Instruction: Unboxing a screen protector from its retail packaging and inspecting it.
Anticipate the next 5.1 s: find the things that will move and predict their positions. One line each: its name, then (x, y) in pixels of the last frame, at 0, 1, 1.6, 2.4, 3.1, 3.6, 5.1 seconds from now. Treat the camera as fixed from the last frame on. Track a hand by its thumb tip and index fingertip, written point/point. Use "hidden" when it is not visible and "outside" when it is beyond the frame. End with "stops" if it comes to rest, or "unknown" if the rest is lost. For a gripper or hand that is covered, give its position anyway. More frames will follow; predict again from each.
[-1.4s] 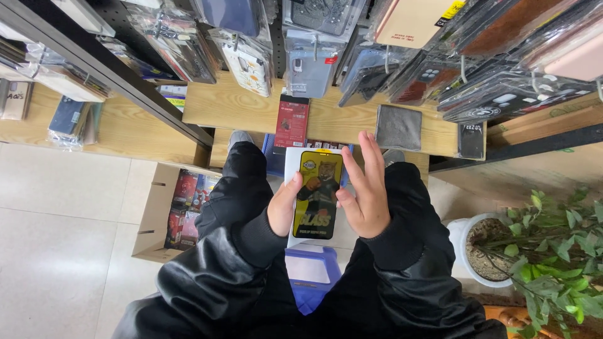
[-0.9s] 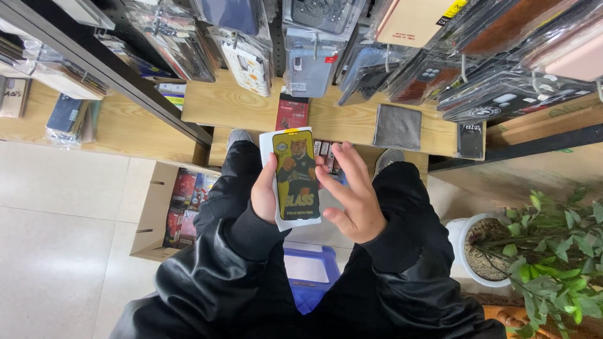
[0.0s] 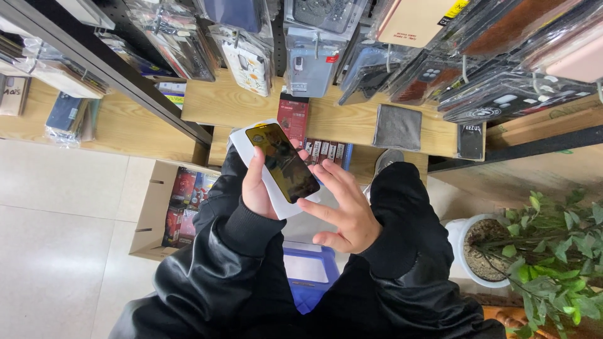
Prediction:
glass screen protector with yellow printed backing: (283, 162) (275, 165) (287, 169) (303, 178) (316, 186) hidden (356, 189)
white paper sleeve: (269, 181) (272, 203) (274, 186) (286, 176) (303, 184) (313, 189) (308, 185)
left hand: (256, 148)/(289, 137) (241, 149)/(275, 133) (262, 150)/(292, 145) (303, 166)/(299, 151) (321, 185)/(318, 150) (338, 209)/(320, 150) (323, 188)/(318, 148)
right hand: (315, 242)/(298, 203) (323, 229)/(308, 196) (315, 244)/(299, 211) (317, 234)/(298, 203) (325, 216)/(311, 184) (338, 206)/(328, 170) (390, 162)/(340, 154)

